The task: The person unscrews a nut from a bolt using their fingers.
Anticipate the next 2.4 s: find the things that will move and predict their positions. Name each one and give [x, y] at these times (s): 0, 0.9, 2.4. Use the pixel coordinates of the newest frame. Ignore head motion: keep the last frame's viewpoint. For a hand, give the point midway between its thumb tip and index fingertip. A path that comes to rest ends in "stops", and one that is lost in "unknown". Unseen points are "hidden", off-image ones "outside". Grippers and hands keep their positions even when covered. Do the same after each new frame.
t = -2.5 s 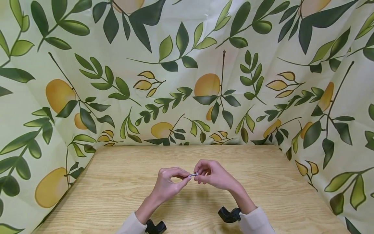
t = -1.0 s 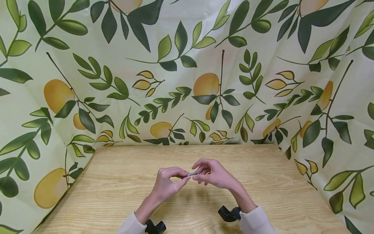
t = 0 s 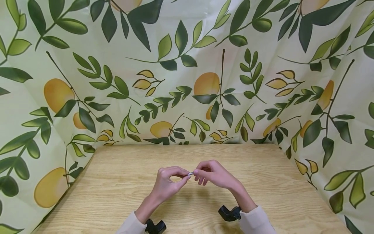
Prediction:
small silver bolt: [191, 174] [192, 173] [181, 164]
small silver nut: [195, 172] [197, 172] [206, 163]
left hand: [192, 178] [191, 177] [180, 165]
right hand: [196, 176] [197, 176] [206, 165]

